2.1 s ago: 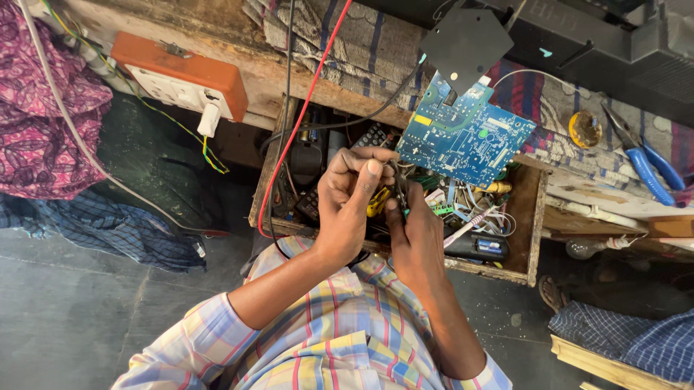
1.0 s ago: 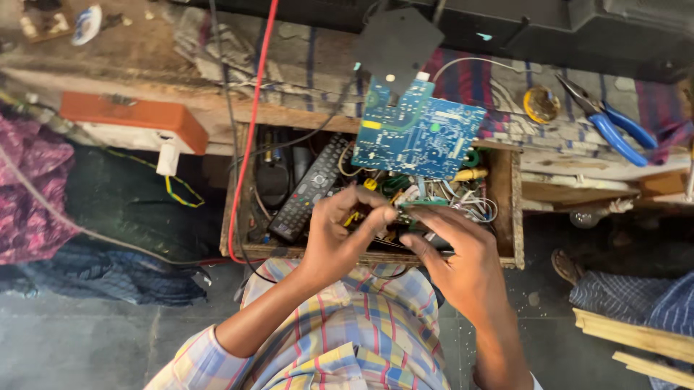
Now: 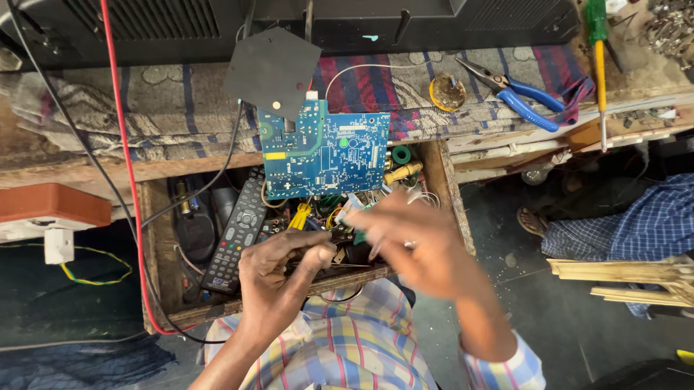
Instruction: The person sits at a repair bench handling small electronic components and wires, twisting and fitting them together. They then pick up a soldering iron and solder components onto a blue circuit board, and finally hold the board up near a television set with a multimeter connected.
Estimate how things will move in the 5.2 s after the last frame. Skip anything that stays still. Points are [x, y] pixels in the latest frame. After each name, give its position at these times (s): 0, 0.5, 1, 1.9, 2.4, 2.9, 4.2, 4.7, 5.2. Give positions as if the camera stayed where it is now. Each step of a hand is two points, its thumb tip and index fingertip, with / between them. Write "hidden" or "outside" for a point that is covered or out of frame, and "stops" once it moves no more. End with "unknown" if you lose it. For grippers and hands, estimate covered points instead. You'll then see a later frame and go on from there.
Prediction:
short thin red wire piece: [399, 165] [466, 91] [459, 95] [462, 97] [461, 96] [461, 96] [392, 97] stops
left hand: [328, 250]/[328, 242] [333, 255]/[335, 249] [336, 260]/[336, 252] [338, 259]/[338, 252] [339, 258]/[339, 252] [340, 259]/[340, 251] [341, 250]/[341, 242] [331, 237]/[327, 225] [300, 232]/[304, 225]
right hand: [374, 231]/[365, 214] [479, 89]/[475, 79] [475, 96]/[468, 90] [479, 93]/[466, 90] [480, 97]/[464, 90] [477, 95]/[463, 90] [412, 105]/[406, 97] [372, 220]/[371, 216] [373, 222]/[369, 219]

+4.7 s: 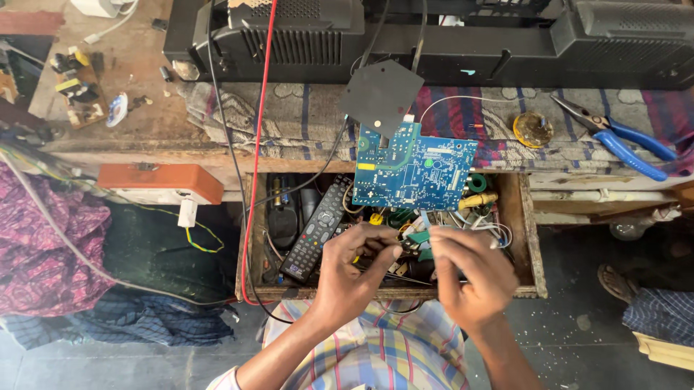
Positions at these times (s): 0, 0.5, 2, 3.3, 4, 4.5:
small blue and white round spool: [117, 109] [117, 109] [372, 254] [375, 258] [366, 263] [365, 271]
left hand: [397, 250]/[394, 237] [370, 239]/[373, 233] [363, 265]/[366, 250] [382, 277]/[390, 241] [366, 270]/[380, 245] [384, 279]/[389, 256]
right hand: [440, 240]/[440, 236] [439, 243]/[437, 239] [414, 261]/[423, 233] [406, 257]/[408, 250] [398, 275]/[405, 271] [394, 276]/[401, 270]

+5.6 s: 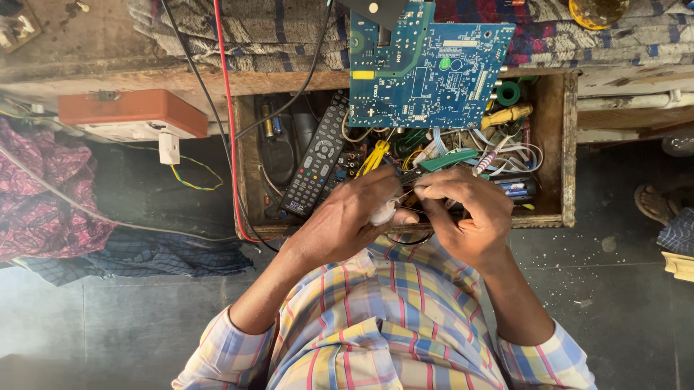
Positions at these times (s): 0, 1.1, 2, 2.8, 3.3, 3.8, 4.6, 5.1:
small blue and white round spool: [383, 212] [374, 194] [382, 205] [397, 211] [395, 212] [386, 205] [372, 192] [372, 191]
left hand: [412, 222]/[403, 197] [399, 195]/[403, 190] [406, 205]/[405, 187] [399, 214]/[410, 190] [398, 214]/[409, 194] [397, 206]/[406, 189] [389, 190]/[392, 177] [395, 184]/[394, 175]
right hand: [421, 191]/[428, 187] [422, 186]/[423, 174] [424, 194]/[441, 176] [430, 193]/[455, 178] [428, 196]/[453, 179] [423, 198]/[445, 179] [421, 203]/[444, 183] [436, 183]/[418, 173]

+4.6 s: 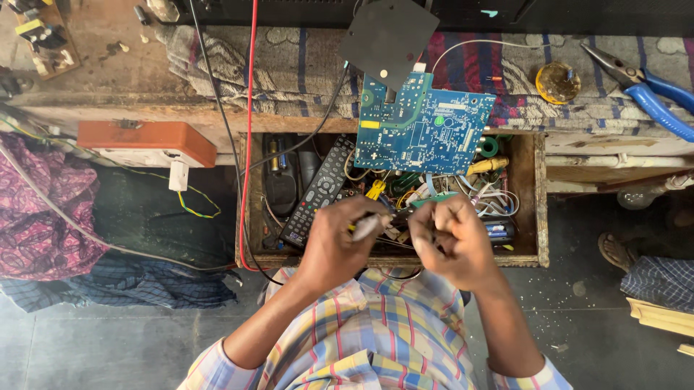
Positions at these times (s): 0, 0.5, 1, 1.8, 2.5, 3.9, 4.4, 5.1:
small blue and white round spool: [367, 227] [367, 226] [371, 226] [379, 220] [373, 227] [339, 208] [324, 204] [322, 205]
left hand: [383, 226]/[386, 214] [389, 220]/[388, 212] [393, 221]/[391, 212] [390, 222]/[391, 211] [387, 230]/[389, 220] [358, 207]/[360, 202] [331, 204]/[330, 194] [327, 199]/[315, 190]
right hand: [410, 240]/[433, 222] [425, 221]/[409, 212] [409, 220]/[408, 208] [417, 220]/[418, 215] [404, 226]/[403, 217] [429, 220]/[423, 226] outside/[669, 202] outside

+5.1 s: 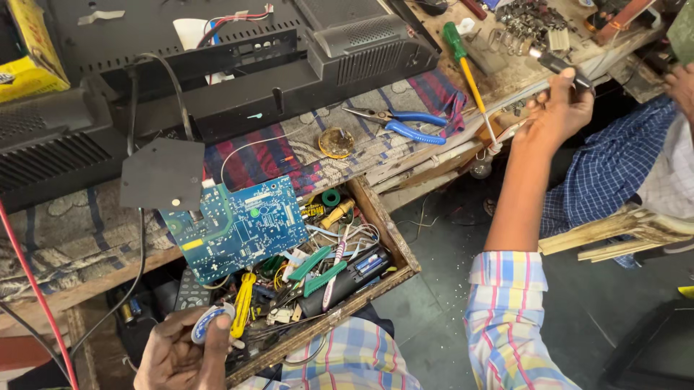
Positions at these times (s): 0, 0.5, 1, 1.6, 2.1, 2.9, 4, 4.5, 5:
small blue and white round spool: [213, 323] [197, 316] [198, 312] [196, 316] [197, 309] [193, 257] [206, 248] stops
black-handled soldering iron: [553, 64] [603, 89] [544, 127] [535, 133] [532, 129] [460, 144] [325, 249] [320, 251] [306, 263]
left hand: [214, 315]/[199, 312] [200, 310]/[191, 305] [200, 313]/[189, 305] [197, 312]/[183, 309] [197, 310]/[187, 301] [201, 255]/[188, 253] [213, 245]/[204, 258] stops
right hand: [584, 52]/[577, 63] [647, 96]/[621, 104] [577, 132]/[555, 134] [571, 137]/[554, 137] [575, 148]/[566, 143] [498, 170]/[479, 179] [341, 266]/[368, 243] [334, 273]/[359, 247] [318, 284]/[337, 261]

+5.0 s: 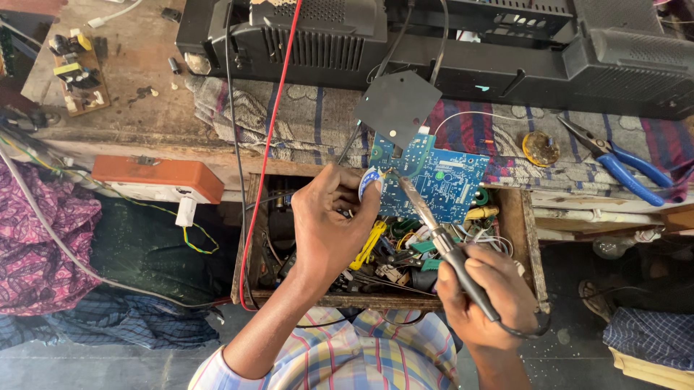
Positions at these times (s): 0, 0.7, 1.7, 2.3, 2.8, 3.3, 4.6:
black-handled soldering iron: [445, 243] [455, 247] [454, 244] [438, 248] [432, 248] [433, 248] [460, 237]
left hand: [376, 183]/[362, 190] [372, 183]/[358, 189] [373, 179]/[356, 187] [379, 184]/[366, 186] [374, 186]/[366, 175] stops
right hand: [445, 267]/[480, 258] [454, 270]/[494, 265] [452, 265]/[488, 259] [437, 272]/[470, 266] [432, 272]/[460, 262] [432, 272]/[455, 259] [466, 260]/[480, 241]

